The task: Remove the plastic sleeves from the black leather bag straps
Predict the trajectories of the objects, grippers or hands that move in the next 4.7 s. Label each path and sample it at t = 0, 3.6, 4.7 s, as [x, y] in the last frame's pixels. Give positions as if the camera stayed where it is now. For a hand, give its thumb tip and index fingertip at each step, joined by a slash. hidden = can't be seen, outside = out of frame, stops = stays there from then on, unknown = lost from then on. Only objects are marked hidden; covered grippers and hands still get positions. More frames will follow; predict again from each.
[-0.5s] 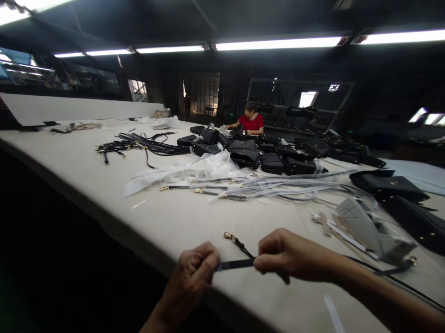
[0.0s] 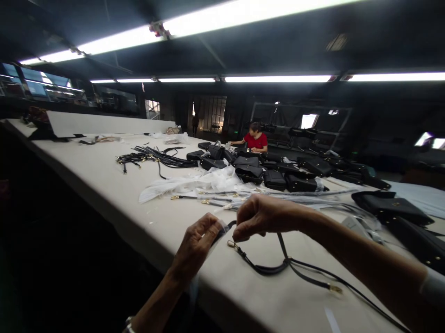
left hand: [221, 222]/[219, 234] [223, 179]/[221, 179] [252, 221]/[256, 211]

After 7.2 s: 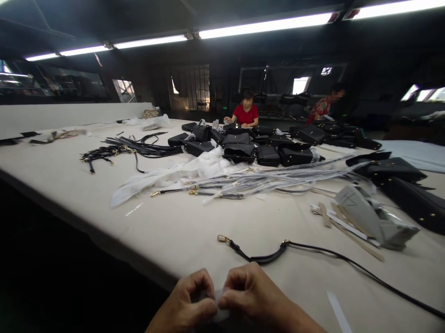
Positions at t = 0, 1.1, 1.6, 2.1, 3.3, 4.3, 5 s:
black leather strap with gold clasps: [309, 248] [304, 270] [304, 282] [326, 280] [390, 332] [399, 329] [342, 283]
translucent plastic sleeve: [219, 307] [193, 292] [216, 296] [211, 286] [231, 329] [252, 303] [242, 306]
left hand: [218, 307]/[209, 305] [197, 276]/[197, 301] [213, 301]/[219, 297] [210, 291]/[214, 292] [249, 305]/[237, 304] [260, 304]/[264, 302] [249, 287]/[246, 302]
right hand: [220, 302]/[225, 307] [241, 281]/[234, 276] [230, 296]/[228, 299] [253, 285]/[248, 293] [296, 331]/[274, 317] [267, 306]/[257, 292] [261, 303]/[259, 302]

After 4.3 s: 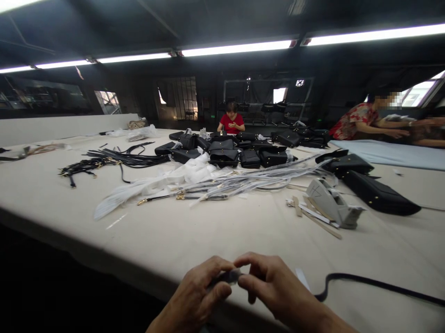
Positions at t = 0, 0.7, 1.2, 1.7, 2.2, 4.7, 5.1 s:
black leather strap with gold clasps: [330, 277] [296, 253] [191, 269] [176, 279] [150, 239] outside [25, 218]
translucent plastic sleeve: [226, 279] [218, 283] [173, 278] [156, 291] [119, 236] outside [25, 218]
left hand: [232, 278]/[237, 278] [223, 266]/[222, 281] [173, 276]/[177, 278] [169, 290]/[164, 296] [125, 239]/[136, 230] outside outside/[65, 148]
right hand: [239, 281]/[232, 273] [234, 280]/[234, 280] [197, 273]/[206, 280] [178, 282]/[177, 278] [147, 250]/[164, 259] outside [15, 39]/[54, 58]

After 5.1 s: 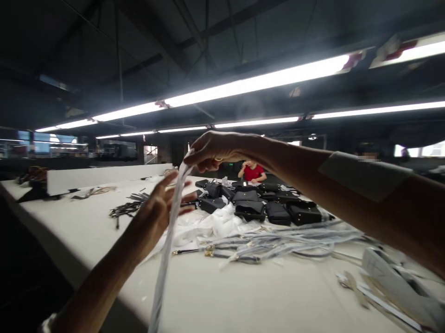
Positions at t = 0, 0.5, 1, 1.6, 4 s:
black leather strap with gold clasps: [167, 250] [313, 248] [309, 237] hidden hidden
translucent plastic sleeve: [167, 250] [313, 248] [309, 237] hidden hidden
bundle of plastic-sleeved straps: [285, 244] [285, 244] [296, 210] [302, 249] [227, 153]
right hand: [187, 161]/[192, 164] [379, 176]/[376, 180] [336, 206]/[351, 200] [331, 281]/[303, 253] [247, 179]/[249, 181]

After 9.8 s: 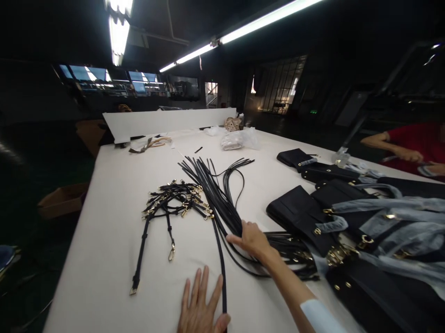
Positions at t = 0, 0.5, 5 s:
bundle of bare long black straps: [233, 227] [225, 250] hidden
left hand: [216, 307]/[222, 279] [214, 298]/[218, 284] [179, 193]/[187, 182]
right hand: [230, 239]/[241, 226] [226, 259]/[228, 252] unknown

